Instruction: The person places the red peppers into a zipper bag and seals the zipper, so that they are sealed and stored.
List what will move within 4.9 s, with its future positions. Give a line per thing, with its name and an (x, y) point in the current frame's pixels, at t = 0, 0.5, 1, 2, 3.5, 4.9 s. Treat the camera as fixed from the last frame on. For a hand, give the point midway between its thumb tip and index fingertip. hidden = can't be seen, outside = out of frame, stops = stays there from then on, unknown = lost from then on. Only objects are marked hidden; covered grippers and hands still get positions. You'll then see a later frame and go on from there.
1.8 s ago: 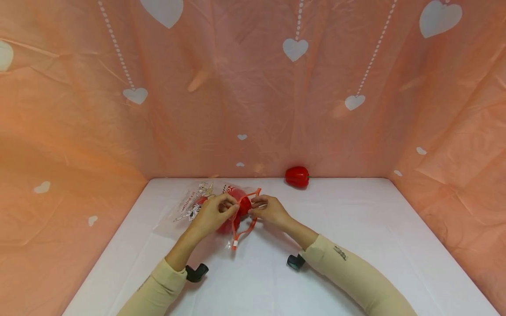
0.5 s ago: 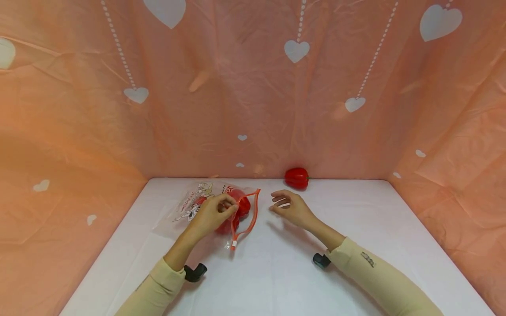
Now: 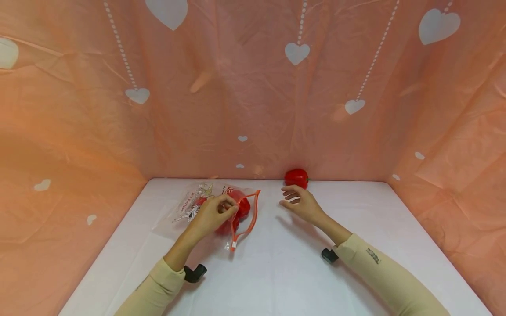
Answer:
red bell pepper: (296, 179) (296, 179) (296, 179) (297, 180) (291, 183) (279, 200)
right hand: (278, 197) (289, 189) (297, 180) (298, 177) (294, 182) (284, 200)

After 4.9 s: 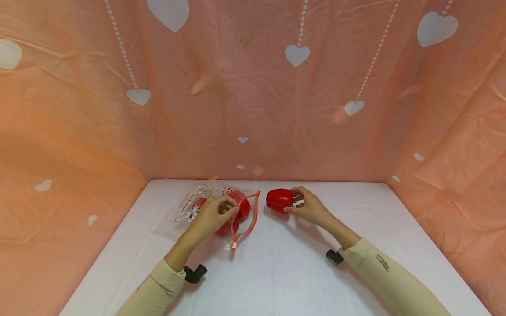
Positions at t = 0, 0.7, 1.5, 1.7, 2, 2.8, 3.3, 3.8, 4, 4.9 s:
red bell pepper: (279, 200) (270, 210) (262, 214) (260, 212) (257, 210) (252, 208) (250, 209) (249, 209) (248, 209) (243, 209)
right hand: (284, 201) (275, 211) (267, 215) (265, 214) (263, 211) (260, 210) (256, 210) (254, 210) (253, 210) (247, 210)

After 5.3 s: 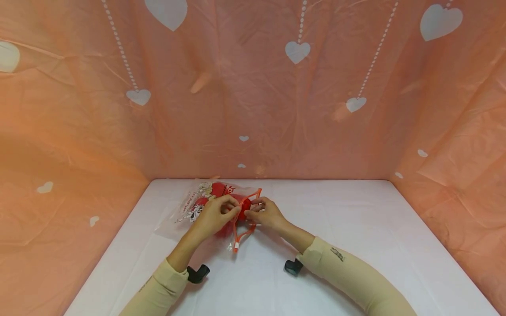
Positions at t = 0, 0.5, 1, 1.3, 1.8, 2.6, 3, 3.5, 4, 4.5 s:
left hand: (237, 210) (238, 210) (239, 211) (239, 212) (238, 212) (237, 219) (230, 229) (228, 244) (224, 258) (223, 267)
right hand: (245, 209) (243, 210) (242, 211) (241, 213) (250, 216) (248, 242) (244, 253) (241, 257) (237, 256) (235, 256)

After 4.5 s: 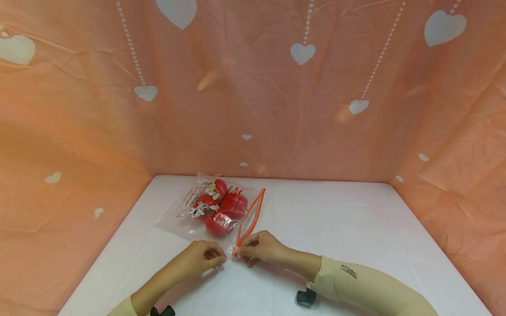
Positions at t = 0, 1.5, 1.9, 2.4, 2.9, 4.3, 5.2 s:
right hand: (235, 253) (230, 253) (230, 252) (228, 253) (229, 252) (236, 239) (242, 227)

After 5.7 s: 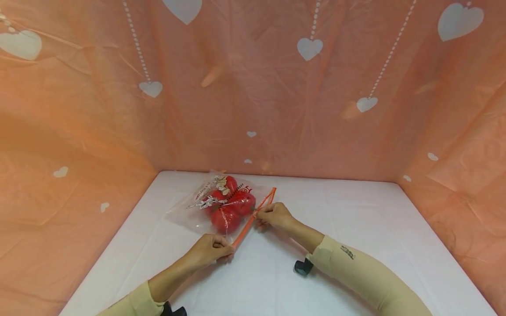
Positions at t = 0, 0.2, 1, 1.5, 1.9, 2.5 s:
right hand: (251, 217) (252, 216) (251, 216) (256, 209) (259, 203) (269, 192)

